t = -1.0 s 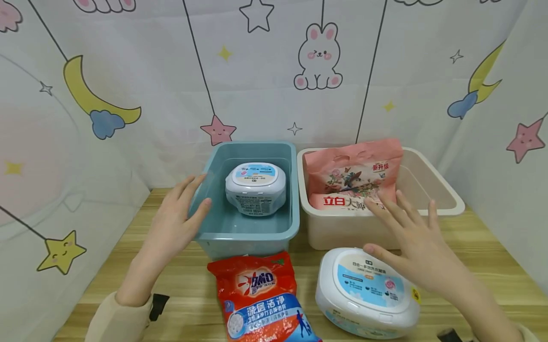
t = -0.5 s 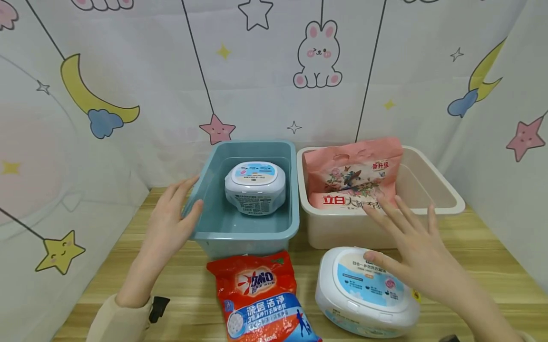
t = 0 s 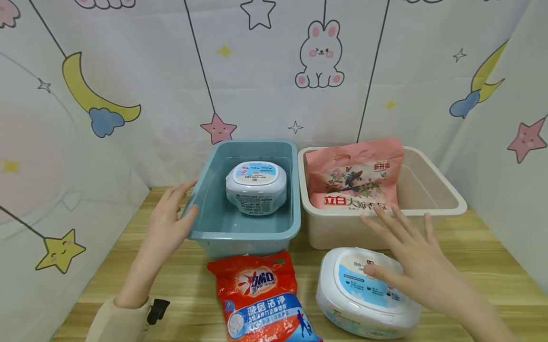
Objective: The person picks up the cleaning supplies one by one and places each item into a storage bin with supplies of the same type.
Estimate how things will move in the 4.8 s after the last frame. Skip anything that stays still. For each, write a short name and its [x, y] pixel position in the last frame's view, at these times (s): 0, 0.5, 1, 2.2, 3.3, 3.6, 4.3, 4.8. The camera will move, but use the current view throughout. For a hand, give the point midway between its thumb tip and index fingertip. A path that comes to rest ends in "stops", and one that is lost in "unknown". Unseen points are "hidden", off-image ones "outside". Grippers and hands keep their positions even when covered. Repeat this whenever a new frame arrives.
left hand: [193, 191] [191, 194] [186, 196] [187, 204] stops
right hand: [357, 241] [355, 256] [352, 265] [346, 281] [344, 291] [345, 291] [343, 290] [342, 287]

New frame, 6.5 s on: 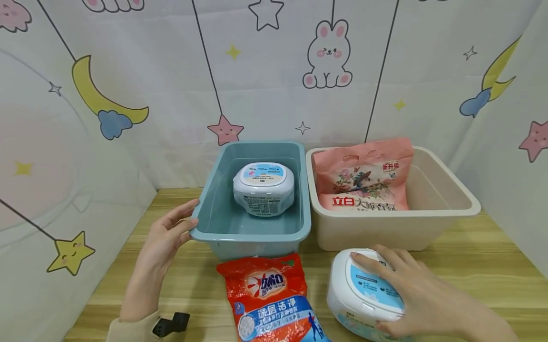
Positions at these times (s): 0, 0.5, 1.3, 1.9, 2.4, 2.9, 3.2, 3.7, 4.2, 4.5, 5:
white oval laundry pod tub with blue label: [378, 295] [379, 293] [378, 288] [376, 288] [376, 285] [373, 282] [371, 280] [369, 278] [363, 272] [361, 268] [355, 259]
right hand: [355, 287] [354, 284] [353, 281] [352, 283] [352, 281] [351, 277] [348, 275] [346, 275] [343, 269] [340, 265] [336, 257]

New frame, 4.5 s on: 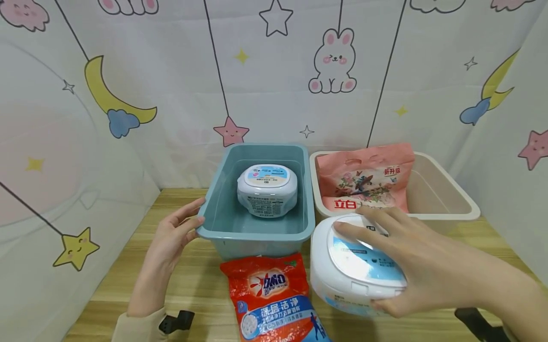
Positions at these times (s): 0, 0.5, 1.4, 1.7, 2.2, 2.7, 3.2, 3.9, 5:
white oval laundry pod tub with blue label: [365, 266] [359, 257] [344, 242] [341, 234] [332, 217] [321, 200] [308, 188] [289, 182] [270, 190]
right hand: [345, 263] [342, 255] [328, 239] [328, 232] [317, 214] [306, 193] [290, 181] [269, 174] [248, 182]

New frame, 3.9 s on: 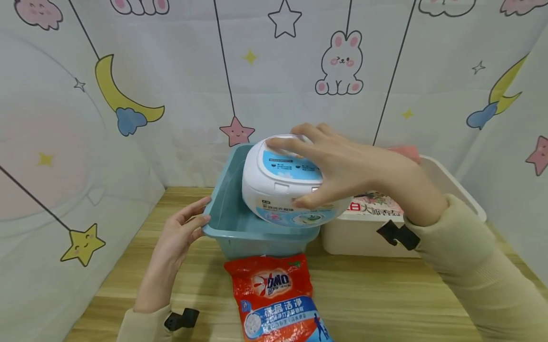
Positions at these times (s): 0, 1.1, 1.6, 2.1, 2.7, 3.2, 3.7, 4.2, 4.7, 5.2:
white oval laundry pod tub with blue label: [296, 181] [276, 189] [271, 194] [270, 199] [268, 201] [266, 205] [267, 208] [267, 212] stops
right hand: [277, 173] [255, 181] [250, 186] [248, 191] [248, 195] [245, 201] [246, 203] [245, 208] [245, 213] [245, 216]

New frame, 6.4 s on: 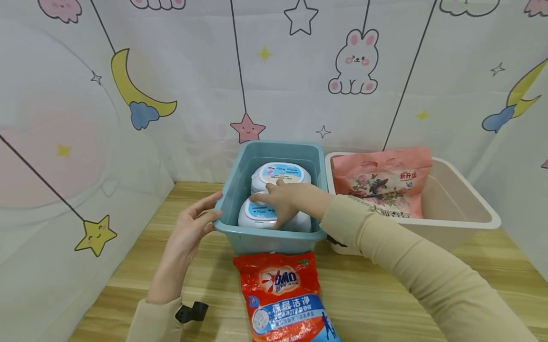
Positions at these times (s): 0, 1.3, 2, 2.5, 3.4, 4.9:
left hand: [219, 202] [219, 202] [218, 202] [217, 203] [211, 203] [230, 212]
right hand: [255, 213] [257, 211] [259, 211] [266, 212] [279, 211] [321, 210]

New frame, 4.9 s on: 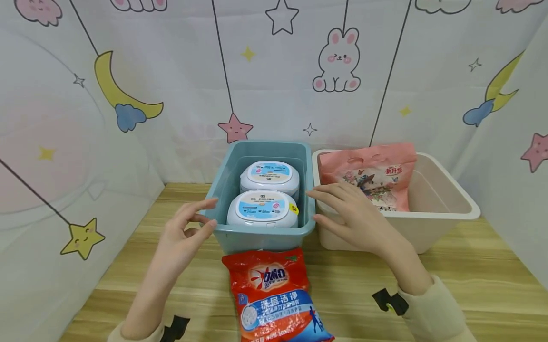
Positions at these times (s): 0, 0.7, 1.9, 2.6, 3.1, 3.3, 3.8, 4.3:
left hand: [215, 210] [233, 217] [263, 234] [278, 246] [287, 261] [290, 266] [294, 282] [294, 295]
right hand: [306, 207] [329, 207] [354, 208] [374, 206] [386, 205] [392, 206] [398, 207] [407, 209]

